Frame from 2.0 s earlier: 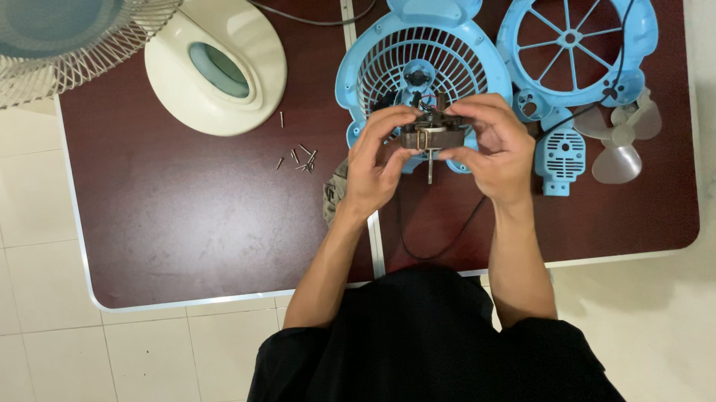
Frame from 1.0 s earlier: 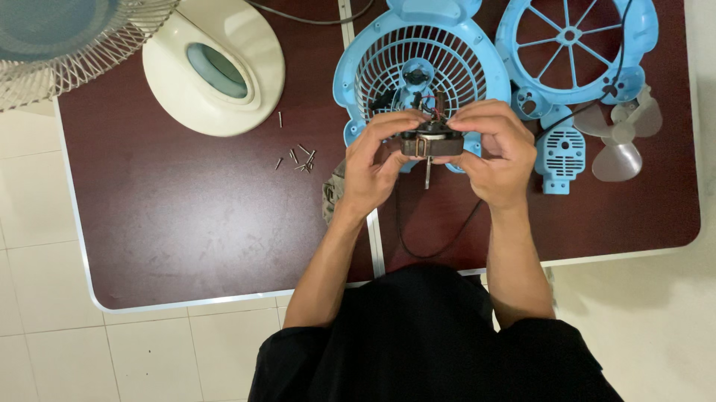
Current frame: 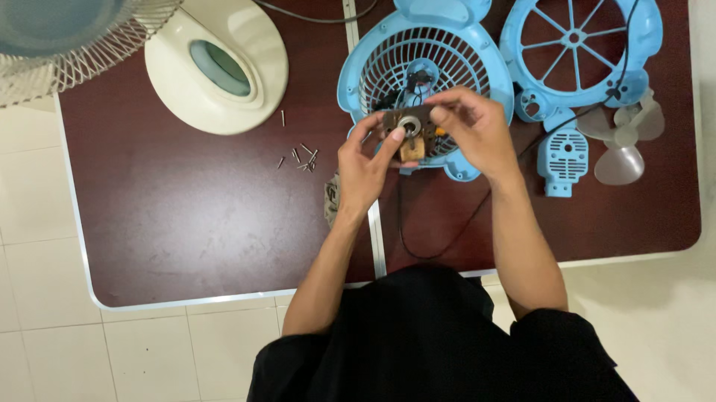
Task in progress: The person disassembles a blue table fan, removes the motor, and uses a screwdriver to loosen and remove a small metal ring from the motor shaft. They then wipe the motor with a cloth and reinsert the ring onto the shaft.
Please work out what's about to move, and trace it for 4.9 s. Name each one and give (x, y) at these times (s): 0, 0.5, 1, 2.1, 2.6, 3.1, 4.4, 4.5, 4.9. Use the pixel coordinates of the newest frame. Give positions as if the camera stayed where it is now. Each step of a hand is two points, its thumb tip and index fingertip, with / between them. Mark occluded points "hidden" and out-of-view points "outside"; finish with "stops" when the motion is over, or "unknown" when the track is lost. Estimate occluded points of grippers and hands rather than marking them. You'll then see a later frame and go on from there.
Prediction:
small fan motor with copper coil: (409, 133) (395, 134) (411, 145) (417, 135) (422, 126) (428, 131) stops
black motor bearing bracket: (386, 102) (386, 102) (387, 104) (447, 85) (466, 117) (427, 130) (434, 130) (436, 132) (430, 130)
left hand: (399, 134)/(393, 114) (386, 131)/(381, 116) (402, 139)/(398, 129) (404, 128)/(404, 119) (410, 122)/(409, 110) (415, 127)/(413, 111) (415, 132)/(417, 114) (417, 133)/(418, 113) (410, 128)/(413, 112)
right hand: (433, 113)/(429, 103) (428, 81)/(429, 76) (389, 102)/(386, 87) (444, 96)/(453, 50) (472, 118)/(486, 110) (455, 127)/(452, 111) (452, 127)/(451, 105) (452, 129)/(453, 106) (440, 145)/(449, 105)

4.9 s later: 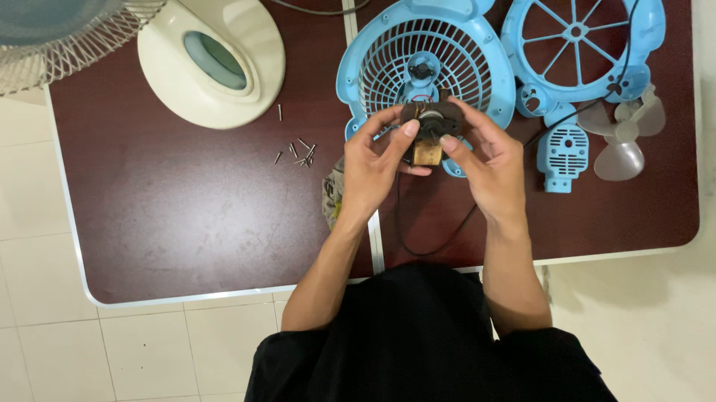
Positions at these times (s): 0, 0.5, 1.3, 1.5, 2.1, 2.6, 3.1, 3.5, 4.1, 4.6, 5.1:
small fan motor with copper coil: (431, 131) (435, 131) (436, 134) (436, 134) (436, 132) (439, 130) (439, 130) (439, 138) (434, 127) (424, 122) (416, 123)
black motor bearing bracket: (432, 127) (437, 128) (441, 127) (440, 129) (437, 130) (440, 134) (438, 143) (437, 155) (437, 124) (426, 113) (419, 112)
left hand: (411, 124)/(414, 107) (425, 142)/(416, 108) (430, 139)/(422, 112) (430, 140)/(422, 113) (422, 133)/(425, 111) (423, 136)/(424, 106) (431, 151)/(423, 111) (431, 162)/(425, 117) (423, 126)/(423, 106) (411, 118)/(412, 109) (405, 116)/(401, 113)
right hand: (442, 141)/(452, 101) (449, 136)/(455, 101) (464, 125)/(455, 105) (463, 127)/(457, 106) (448, 140)/(459, 104) (448, 137)/(460, 109) (446, 149)/(458, 112) (447, 159)/(463, 126) (450, 125)/(454, 106) (439, 112)/(439, 96) (437, 124)/(448, 98)

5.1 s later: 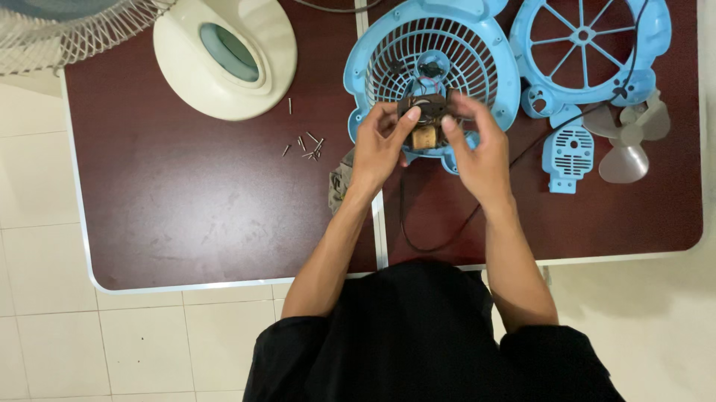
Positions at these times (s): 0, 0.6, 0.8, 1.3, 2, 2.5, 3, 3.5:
small fan motor with copper coil: (424, 119) (425, 124) (429, 120) (430, 116) (450, 113) stops
black motor bearing bracket: (427, 109) (427, 113) (431, 108) (432, 103) (453, 100) stops
left hand: (414, 112)/(409, 110) (414, 111)/(412, 114) (416, 110)/(415, 114) (427, 106)/(418, 111) (317, 115)/(319, 110) (325, 140)/(322, 136) (321, 140)/(320, 138) (341, 122)/(339, 112)
right hand: (445, 120)/(456, 96) (447, 174)/(452, 141) (454, 125)/(453, 99) (451, 103)/(431, 103) (475, 95)/(451, 102) (478, 96)/(452, 103) (474, 96)/(447, 101) (473, 99)/(447, 103)

